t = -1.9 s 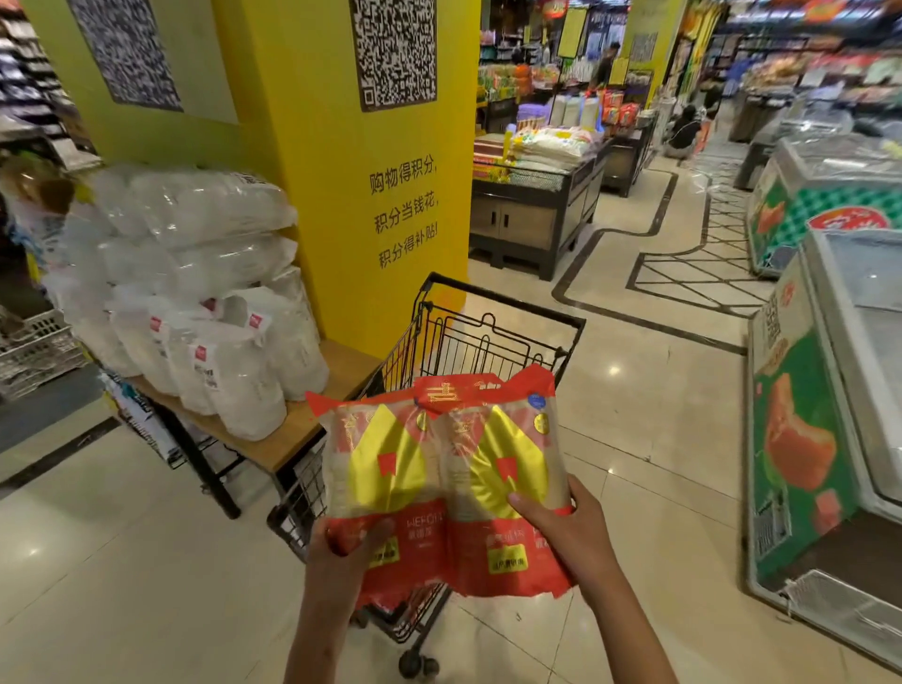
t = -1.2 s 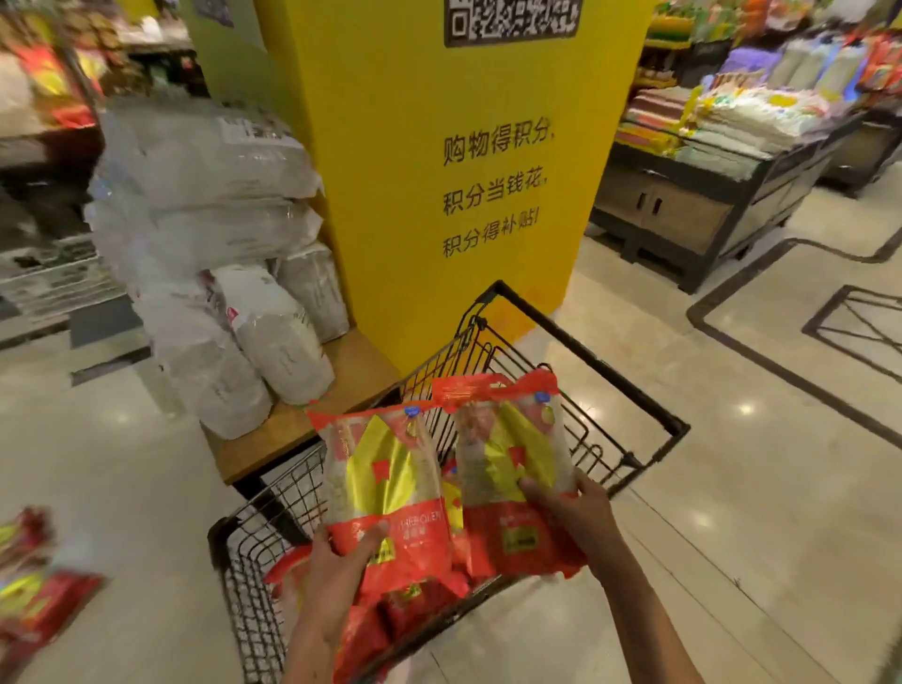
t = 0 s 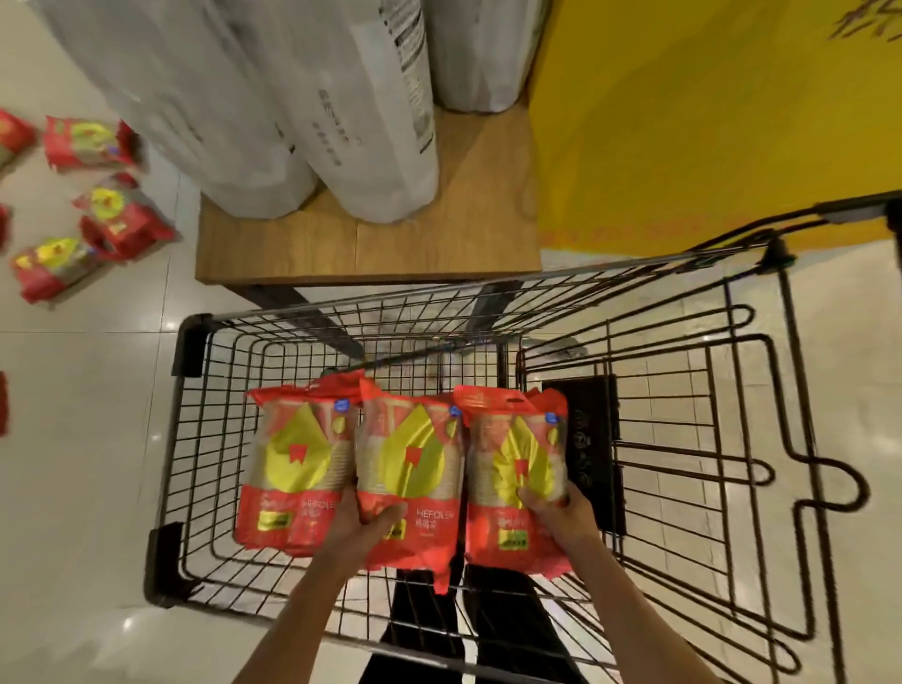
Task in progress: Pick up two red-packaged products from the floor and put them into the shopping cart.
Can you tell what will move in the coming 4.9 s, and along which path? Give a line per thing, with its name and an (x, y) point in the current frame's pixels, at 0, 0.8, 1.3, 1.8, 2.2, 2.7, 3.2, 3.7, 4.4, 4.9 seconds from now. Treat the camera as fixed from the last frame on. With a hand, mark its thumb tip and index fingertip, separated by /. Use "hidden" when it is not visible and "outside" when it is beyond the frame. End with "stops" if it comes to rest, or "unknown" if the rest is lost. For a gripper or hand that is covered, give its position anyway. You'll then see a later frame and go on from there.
red and gold pack of paper cups: (410, 477) (417, 464) (410, 438) stops
red and gold pack of paper cups: (516, 479) (514, 482) (514, 459) stops
left hand: (408, 512)/(382, 487) (425, 505)/(360, 459) outside/(170, 571) outside unknown
right hand: (512, 489)/(537, 485) (533, 472)/(545, 427) (291, 603)/(264, 479) unknown

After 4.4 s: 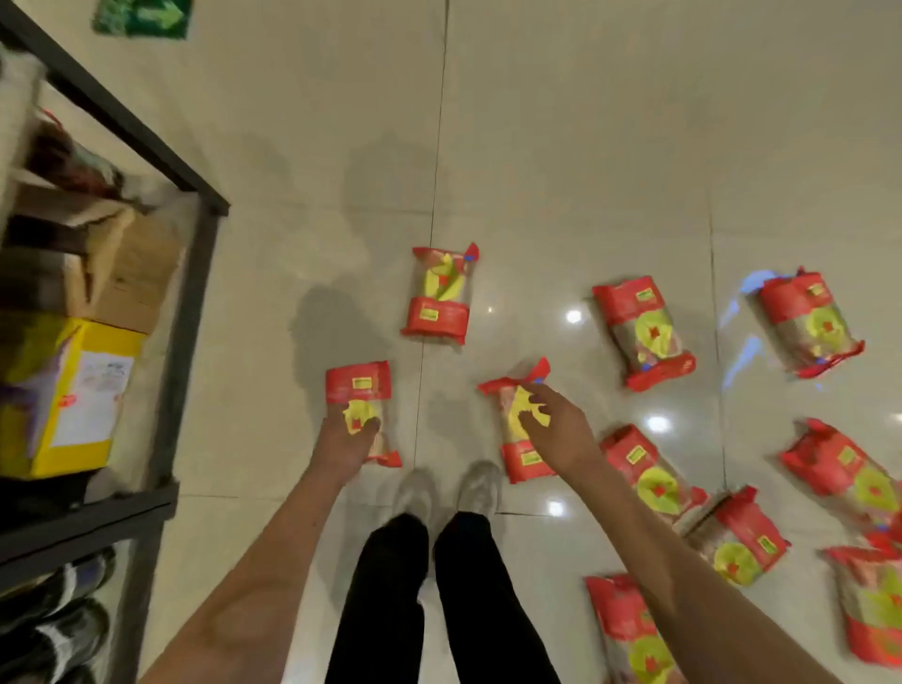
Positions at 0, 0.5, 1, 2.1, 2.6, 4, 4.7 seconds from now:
right hand: (523, 416)/(524, 393) (524, 417)/(560, 409) (519, 405)/(537, 417) unknown

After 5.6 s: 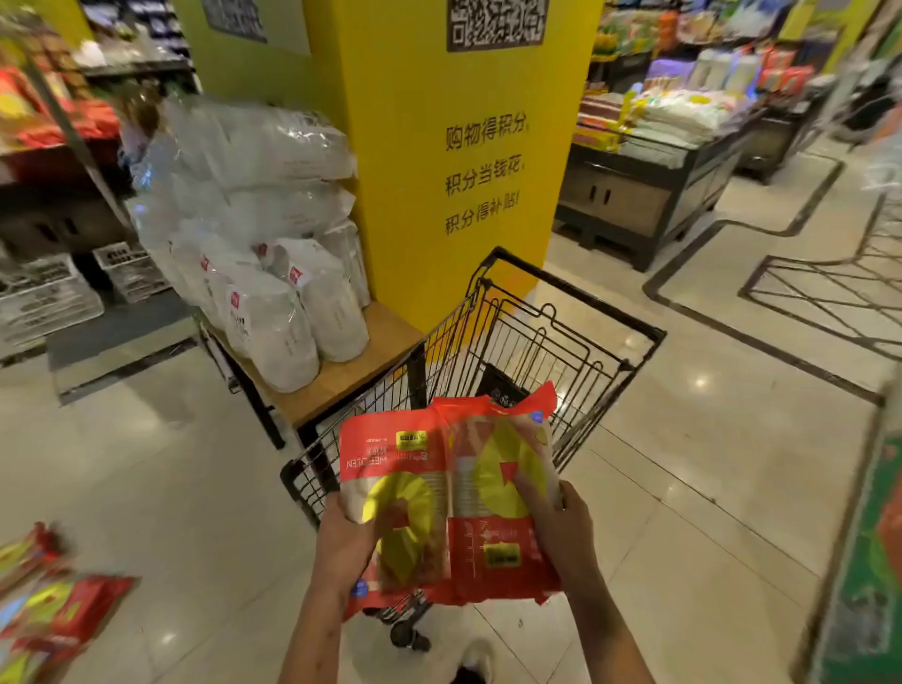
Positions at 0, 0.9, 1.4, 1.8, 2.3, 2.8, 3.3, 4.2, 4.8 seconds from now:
red and gold pack of paper cups: (396, 505) (401, 490) (405, 509) (418, 479) (448, 455) hidden hidden hidden hidden
red and gold pack of paper cups: (499, 496) (497, 407) (502, 425) (504, 424) (487, 405) stops
left hand: (407, 508)/(367, 495) (409, 491)/(385, 511) (415, 500)/(385, 548) (423, 473)/(379, 493) (348, 472)/(301, 490) outside unknown
right hand: (518, 474)/(528, 487) (495, 390)/(509, 395) (501, 412)/(514, 415) (502, 407)/(509, 397) (367, 430)/(336, 423) outside unknown

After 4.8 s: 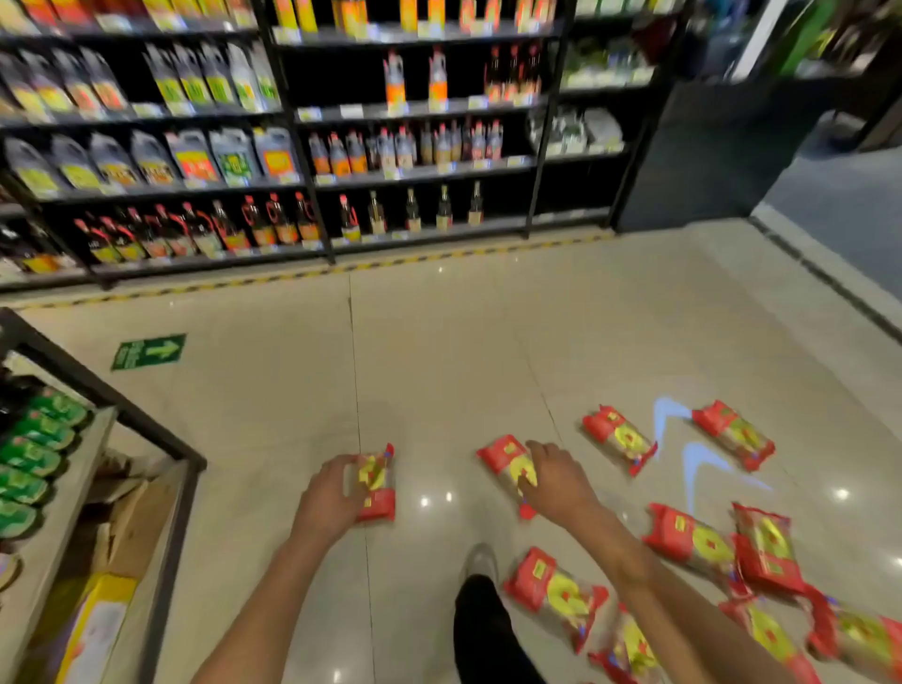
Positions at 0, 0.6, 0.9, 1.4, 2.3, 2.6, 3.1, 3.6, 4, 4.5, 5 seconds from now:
red and gold pack of paper cups: (374, 484) (374, 484) (370, 486) (374, 488) (460, 340) (532, 256) (639, 260) outside hidden hidden hidden
red and gold pack of paper cups: (512, 470) (512, 470) (515, 475) (515, 481) (549, 367) (636, 308) (750, 382) outside hidden hidden hidden
left hand: (364, 489)/(351, 467) (413, 485)/(392, 481) (389, 484)/(361, 492) (384, 482)/(376, 487) (473, 320)/(452, 316) (543, 235)/(521, 227) (648, 249)/(637, 234) outside unknown
right hand: (522, 481)/(530, 446) (502, 455)/(515, 447) (506, 467)/(528, 459) (501, 465)/(518, 471) (556, 333)/(569, 338) (652, 253)/(675, 278) (782, 331)/(824, 384) outside unknown

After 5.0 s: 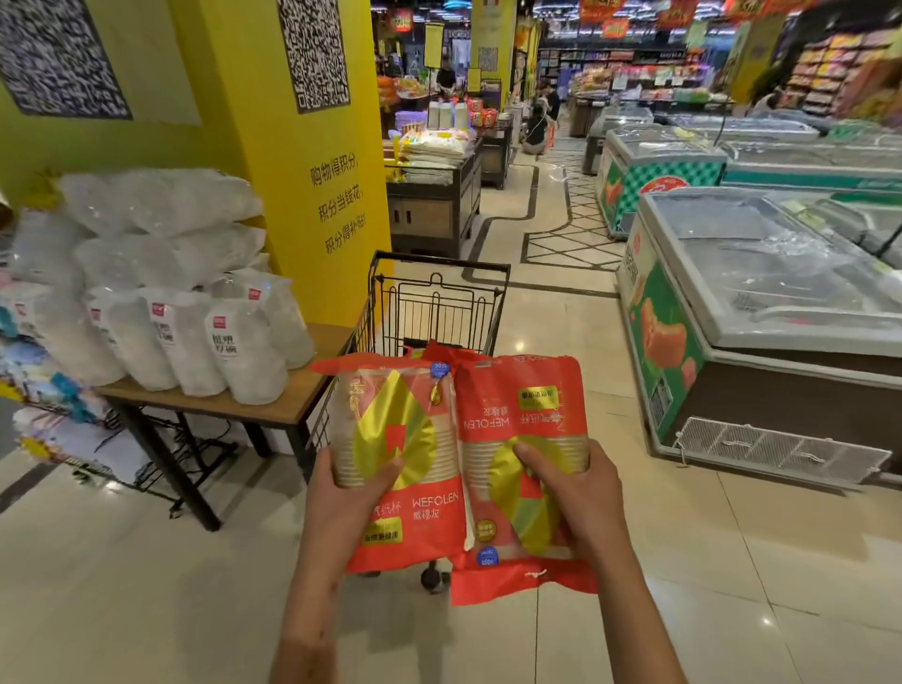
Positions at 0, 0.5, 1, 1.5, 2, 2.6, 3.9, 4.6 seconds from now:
red and gold pack of paper cups: (397, 463) (438, 333) (403, 344) (410, 408) (413, 408) (415, 404) hidden hidden
red and gold pack of paper cups: (520, 475) (513, 332) (443, 327) (426, 375) (430, 378) (429, 374) hidden hidden
left hand: (401, 460)/(363, 437) (443, 327)/(417, 327) (406, 327)/(377, 358) (409, 395)/(400, 424) (416, 407)/(413, 414) (406, 396)/(385, 428) outside unknown
right hand: (519, 448)/(549, 440) (508, 310)/(523, 313) (430, 312)/(448, 316) (411, 366)/(420, 365) (426, 366)/(422, 351) (416, 360)/(415, 349) outside unknown

